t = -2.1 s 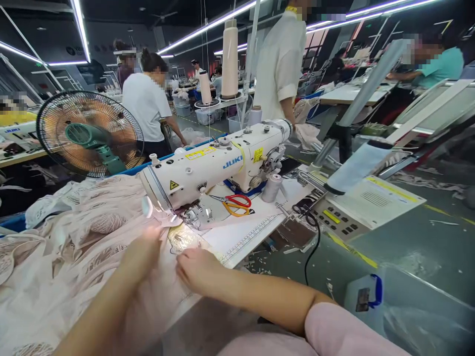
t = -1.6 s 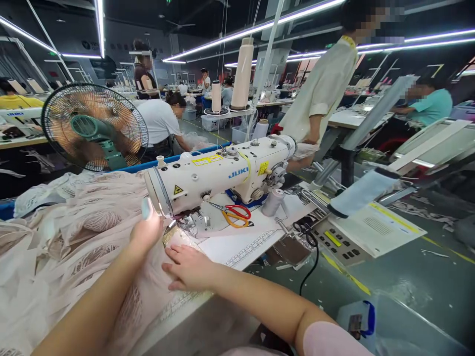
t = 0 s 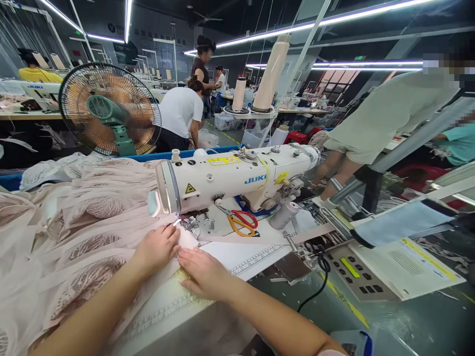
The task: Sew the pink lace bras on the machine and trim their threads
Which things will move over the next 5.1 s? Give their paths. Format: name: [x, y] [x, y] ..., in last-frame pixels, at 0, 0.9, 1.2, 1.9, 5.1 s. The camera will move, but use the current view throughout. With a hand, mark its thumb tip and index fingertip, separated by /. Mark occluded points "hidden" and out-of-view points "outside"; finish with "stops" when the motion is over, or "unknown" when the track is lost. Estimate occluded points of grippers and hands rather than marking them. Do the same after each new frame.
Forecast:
pink lace bra: [96, 275] [97, 269] [96, 273] [100, 270] [116, 193]
left hand: [176, 243]/[180, 233] [176, 243]/[179, 231] [176, 242]/[179, 231] [179, 257]/[188, 249] unknown
right hand: [181, 285]/[175, 263] [185, 271]/[181, 254] [186, 268]/[184, 252] [187, 268]/[184, 250] [202, 292]/[193, 283]

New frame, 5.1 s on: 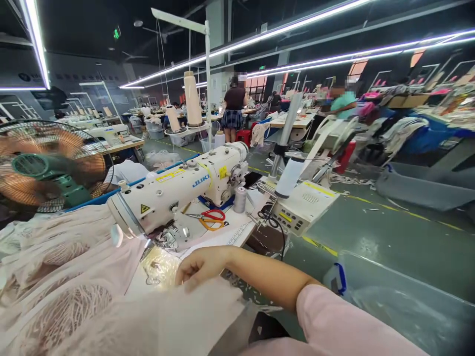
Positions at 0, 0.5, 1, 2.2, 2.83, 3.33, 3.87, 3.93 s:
pink lace bra: [126, 316] [87, 342] [69, 345] [74, 321] [72, 319] [68, 322] [64, 318] [63, 320]
right hand: [185, 294]/[177, 292] [161, 263]/[156, 266] [181, 284]/[180, 279] [171, 285]/[170, 277] [174, 283]/[170, 277] [174, 284]/[171, 277] [173, 282]/[170, 278] [170, 288]/[167, 283]

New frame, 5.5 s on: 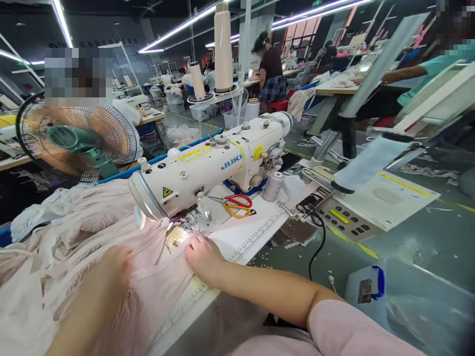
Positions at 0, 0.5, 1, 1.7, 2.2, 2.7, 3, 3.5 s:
pink lace bra: [134, 292] [117, 300] [107, 301] [103, 294] [102, 288] [100, 286] [100, 288] [105, 283]
left hand: [139, 252]/[145, 246] [163, 223]/[161, 223] [177, 251]/[180, 237] [179, 248]/[183, 238] [179, 247]/[183, 236] [177, 243]/[180, 233] [178, 245]/[183, 237] [180, 251]/[186, 243]
right hand: [189, 254]/[189, 254] [177, 267]/[170, 254] [194, 267]/[186, 258] [199, 271]/[191, 263] [199, 269]/[190, 261] [199, 268]/[190, 259] stops

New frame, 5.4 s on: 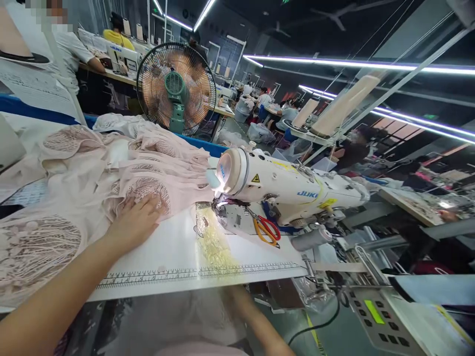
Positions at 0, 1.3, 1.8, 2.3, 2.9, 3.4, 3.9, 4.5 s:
pink lace bra: [145, 193] [151, 183] stops
pink lace bra: [182, 326] [265, 342] [176, 277] [162, 232] [141, 220] [143, 215] stops
left hand: [155, 221]/[163, 211] outside/[237, 304] unknown
right hand: [224, 292]/[221, 293] [325, 334]/[295, 323] [248, 273]/[242, 275] [211, 222]/[209, 225] [220, 254]/[217, 247] [219, 260]/[216, 248] stops

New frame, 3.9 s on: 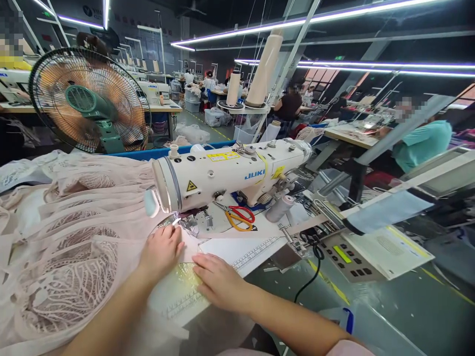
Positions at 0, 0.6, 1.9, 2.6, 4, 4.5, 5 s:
pink lace bra: [80, 287] [78, 287] [96, 260] [93, 261] [100, 301] [90, 291] [106, 281]
left hand: [179, 241]/[179, 230] [184, 242]/[182, 230] [161, 249]/[180, 240] [163, 245]/[180, 240] [53, 321]/[84, 274] [44, 254]/[56, 258] [117, 230]/[114, 236]
right hand: [198, 289]/[191, 273] [197, 287]/[191, 272] [188, 266]/[186, 253] [189, 265]/[186, 255] [177, 335]/[172, 337] [197, 262]/[192, 264] [190, 245]/[184, 248]

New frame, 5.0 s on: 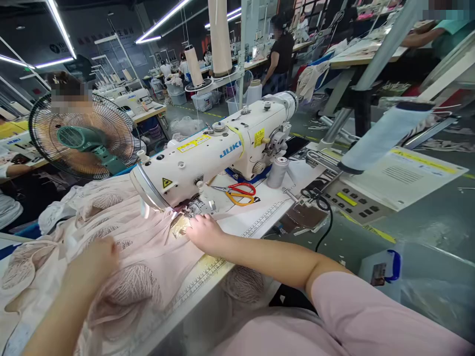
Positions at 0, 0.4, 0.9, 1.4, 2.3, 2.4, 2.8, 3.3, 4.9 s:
pink lace bra: [134, 277] [125, 277] [119, 280] [124, 283] [126, 280] [126, 279] [123, 274] [124, 275] [126, 265]
left hand: [131, 238]/[131, 243] [174, 216]/[173, 219] [177, 231]/[180, 227] [181, 234]/[185, 225] [182, 233]/[186, 225] [182, 233]/[186, 225] [181, 228]/[185, 223] [182, 240]/[192, 230] [142, 277]/[159, 256]
right hand: [196, 233]/[193, 236] [190, 250]/[186, 245] [184, 255]/[178, 243] [199, 256]/[192, 248] [201, 253]/[193, 246] [201, 253]/[193, 245] [199, 254]/[192, 241] [200, 254]/[193, 241] [251, 276]/[249, 276]

